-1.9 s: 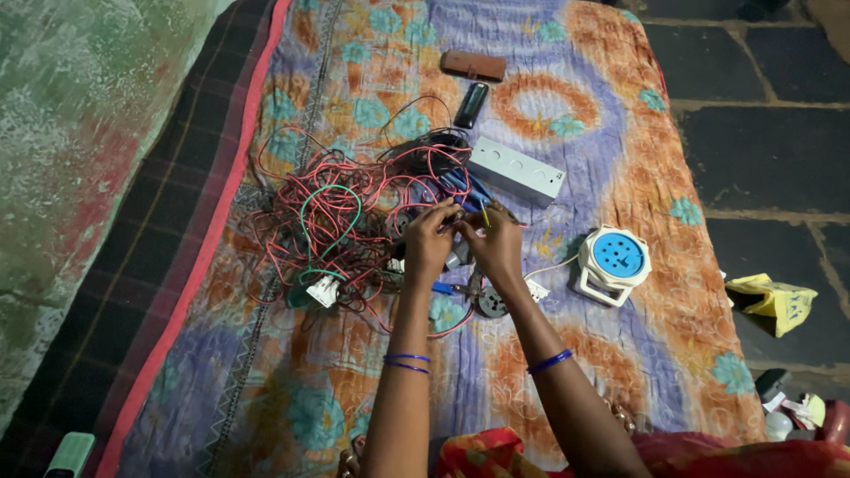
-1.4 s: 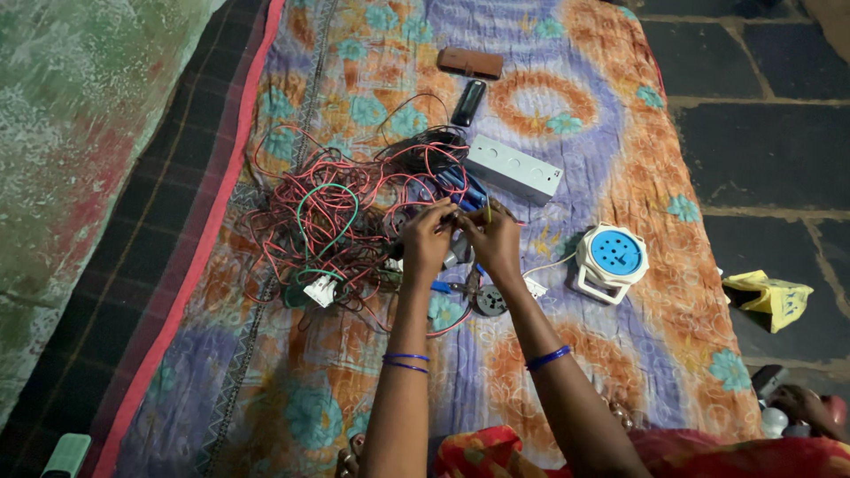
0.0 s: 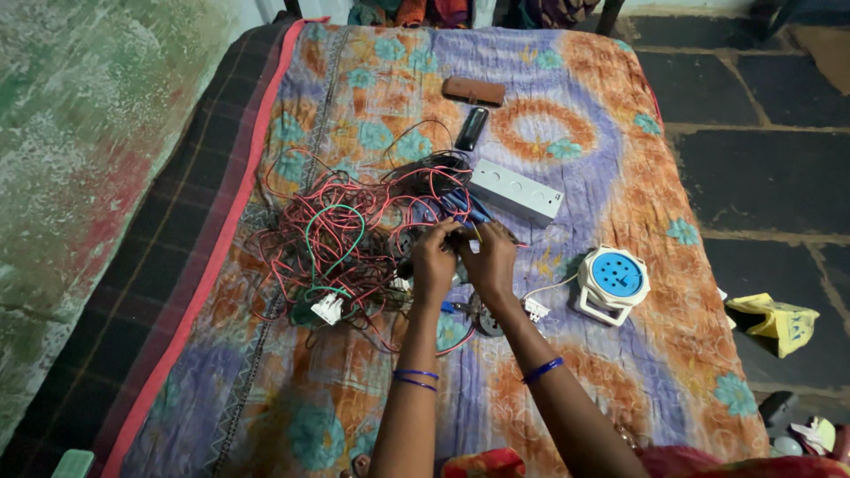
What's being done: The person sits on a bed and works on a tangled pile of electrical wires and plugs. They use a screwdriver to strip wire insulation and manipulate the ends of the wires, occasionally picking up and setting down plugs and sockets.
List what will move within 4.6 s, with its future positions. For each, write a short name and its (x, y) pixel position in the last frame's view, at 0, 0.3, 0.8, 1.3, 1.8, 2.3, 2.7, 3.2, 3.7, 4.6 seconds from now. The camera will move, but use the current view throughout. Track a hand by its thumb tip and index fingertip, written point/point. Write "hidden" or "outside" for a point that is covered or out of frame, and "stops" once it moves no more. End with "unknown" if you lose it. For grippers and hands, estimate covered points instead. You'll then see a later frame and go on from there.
yellow screwdriver: (478, 235) (477, 235) (487, 234) (489, 232) (572, 259) (577, 259) (499, 249) (511, 246) (511, 244) (493, 238)
small black plug: (458, 238) (457, 237) (455, 236) (458, 235) (461, 245) (465, 257) (467, 251) (473, 246) (473, 244) (469, 238)
left hand: (448, 243)/(455, 223) (447, 242)/(454, 220) (456, 238)/(454, 221) (455, 243)/(457, 220) (466, 253)/(466, 233) (468, 266)/(471, 244) (474, 262)/(472, 238) (468, 260)/(465, 240) (465, 244)/(463, 237) (469, 239)/(462, 232)
right hand: (460, 238)/(467, 235) (460, 238)/(464, 234) (462, 234)/(470, 233) (468, 235)/(476, 230) (541, 268)/(550, 264) (553, 265)/(558, 261) (483, 246)/(473, 245) (486, 245)/(480, 245) (482, 239)/(483, 243) (479, 243)/(475, 230)

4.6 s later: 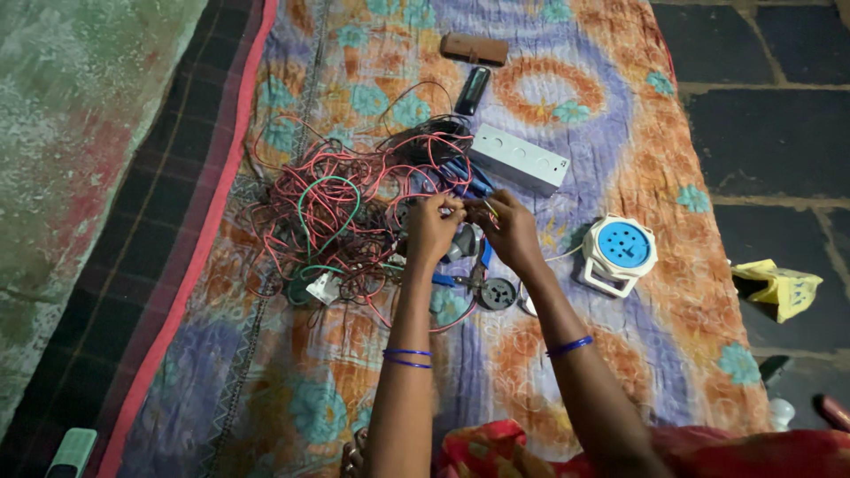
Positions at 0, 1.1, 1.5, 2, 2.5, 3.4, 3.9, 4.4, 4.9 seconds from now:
yellow screwdriver: (490, 210) (487, 201) (479, 199) (503, 199) (509, 203) (505, 206) (496, 203) (490, 206) (490, 207)
left hand: (464, 211)/(458, 204) (453, 195)/(450, 189) (452, 196)/(448, 189) (456, 199)/(455, 191) (454, 194)/(453, 190) (457, 209)/(456, 199) stops
right hand: (475, 215)/(471, 202) (473, 198)/(475, 183) (464, 195)/(466, 191) (473, 199)/(467, 187) (480, 195)/(481, 200) (482, 192)/(478, 205) (459, 210)/(474, 196) (458, 214)/(474, 193) (468, 203)/(476, 193)

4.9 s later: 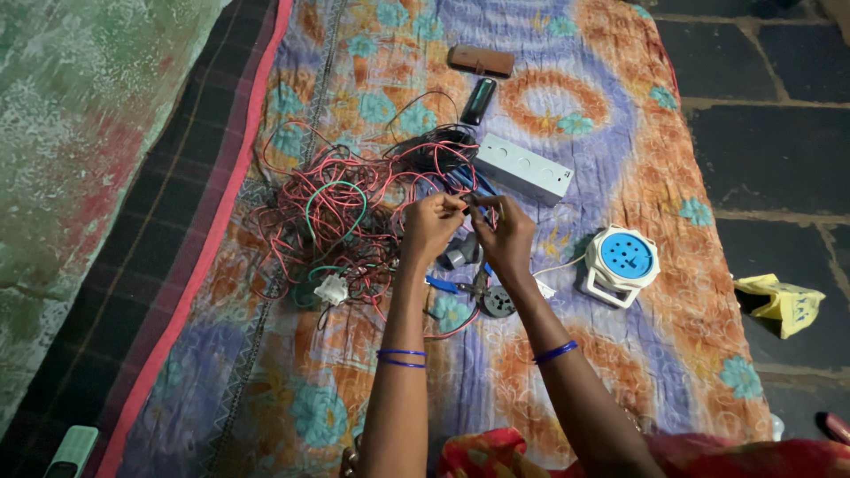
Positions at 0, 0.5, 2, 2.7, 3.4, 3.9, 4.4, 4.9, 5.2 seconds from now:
yellow screwdriver: (495, 215) hidden hidden hidden hidden (542, 246) (553, 237) (566, 241) (568, 240)
small black plug: (470, 204) (470, 209) (472, 204) (490, 198) (523, 203) (529, 247) (546, 233) (546, 241) (546, 241)
left hand: (463, 213)/(462, 206) (463, 212)/(464, 203) (454, 207)/(453, 198) (459, 207)/(462, 192) (458, 237)/(456, 231) (488, 229)/(484, 224) (500, 238)/(502, 228) (515, 282)/(516, 275) (513, 277)/(512, 271)
right hand: (473, 210)/(482, 201) (482, 208)/(481, 202) (489, 198)/(488, 196) (481, 208)/(496, 182) (520, 216)/(530, 196) (519, 261)/(527, 245) (533, 251)/(543, 235) (545, 255)/(561, 241) (525, 296)/(543, 288)

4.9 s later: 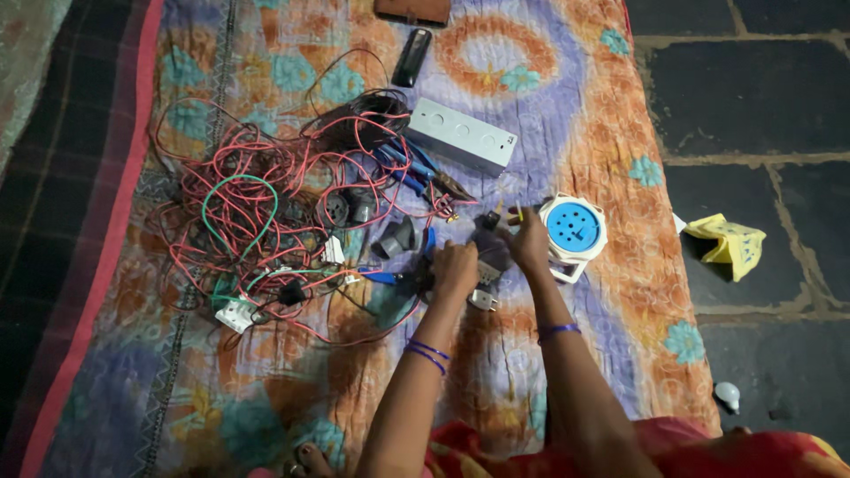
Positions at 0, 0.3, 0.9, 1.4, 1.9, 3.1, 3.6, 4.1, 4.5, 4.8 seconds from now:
yellow screwdriver: (519, 215) (521, 214) (524, 211) (486, 203) (380, 139) (586, 45) (492, 12) (391, 47) (300, 79) (311, 97)
green wire: (240, 197) (240, 197) (240, 197) (270, 197) (267, 135) (423, 86) (350, 63) (282, 58) (263, 131) (243, 154)
tangle of red and black wires: (255, 210) (255, 210) (255, 210) (255, 210) (248, 225) (254, 189) (258, 192) (259, 205) (207, 225) (232, 218)
left hand: (468, 263)/(469, 255) (466, 258)/(464, 251) (451, 215)/(447, 205) (244, 194)/(232, 194) (257, 130)/(249, 118) (190, 221)/(183, 212) (271, 198)/(273, 185) (259, 155)/(237, 122) (285, 179)/(221, 90) (238, 150)/(213, 127)
right hand: (499, 231)/(515, 214) (481, 275)/(500, 265) (501, 226)/(517, 222) (464, 218)/(471, 210) (343, 171)/(352, 116) outside/(549, 18) outside (348, 44)/(342, 36) (267, 87)/(267, 97) (279, 114)/(267, 122)

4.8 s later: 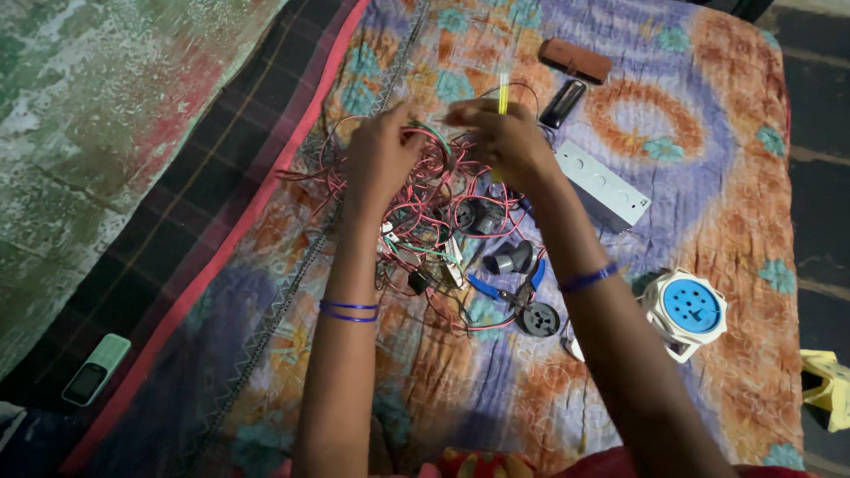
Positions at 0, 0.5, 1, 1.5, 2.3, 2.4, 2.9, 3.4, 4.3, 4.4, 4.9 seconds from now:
yellow screwdriver: (502, 106) (469, 164) (464, 173) (557, 148) (613, 92) (606, 94) hidden hidden (736, 54) (776, 19) (779, 128)
green wire: (436, 137) (428, 125) (436, 139) (510, 128) (531, 79) (516, 81) (471, 131) (434, 213) (580, 115) (581, 113) (525, 107)
white square socket: (403, 234) (403, 234) (403, 234) (403, 234) (403, 234) (403, 234) (403, 234) (403, 234) (470, 221) (474, 213) (503, 159)
left hand: (425, 134)/(416, 111) (420, 137)/(409, 147) (426, 135)/(417, 149) (388, 137)/(360, 118) (438, 147)/(436, 133) (436, 141)/(443, 130) (480, 104)/(489, 89) (450, 125)/(480, 129) (475, 203)/(455, 130) (518, 222)/(511, 127) (501, 174)/(502, 172)
right hand: (472, 113)/(457, 118) (438, 168)/(433, 163) (437, 175)/(430, 183) (542, 118)/(536, 139) (596, 57)/(572, 85) (582, 64)/(556, 82) (465, 161)/(459, 182) (510, 114)/(497, 109) outside/(817, 43) outside/(831, 43) (805, 97)/(796, 90)

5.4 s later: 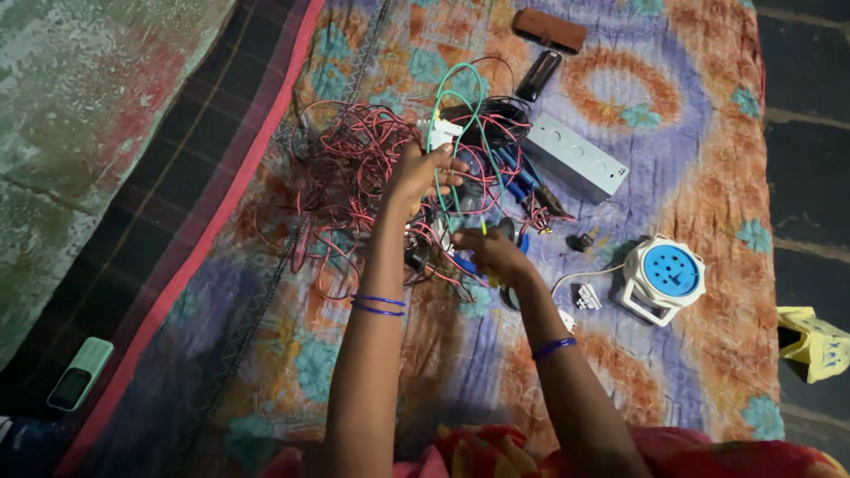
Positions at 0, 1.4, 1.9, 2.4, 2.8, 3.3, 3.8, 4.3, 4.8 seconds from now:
yellow screwdriver: (485, 239) (486, 246) (500, 255) (508, 240) (510, 253) (511, 249) (511, 249) (517, 217) (484, 238)
green wire: (458, 113) (465, 144) (466, 145) (469, 154) (468, 152) (468, 153) (468, 151) (466, 150) (460, 148)
white square socket: (442, 134) (427, 153) (427, 155) (413, 173) (413, 167) (418, 175) (414, 165) (418, 156) (408, 140)
small white switch: (445, 236) (456, 244) (481, 232) (481, 237) (477, 237) (485, 240) (454, 237) (449, 241) (437, 225)
left hand: (449, 147)/(452, 150) (439, 184)/(430, 169) (441, 196)/(421, 155) (453, 231)/(444, 218) (453, 222)/(443, 195) (465, 235)/(453, 197) (456, 220)/(454, 191) (454, 204)/(457, 185) (447, 198)/(437, 169)
right hand: (460, 243)/(455, 239) (466, 240)/(461, 243) (487, 244)/(483, 234) (479, 250)/(482, 226) (492, 252)/(487, 234) (493, 242)/(496, 243) (501, 242)/(494, 235) (498, 223)/(497, 214) (465, 254)/(463, 250)

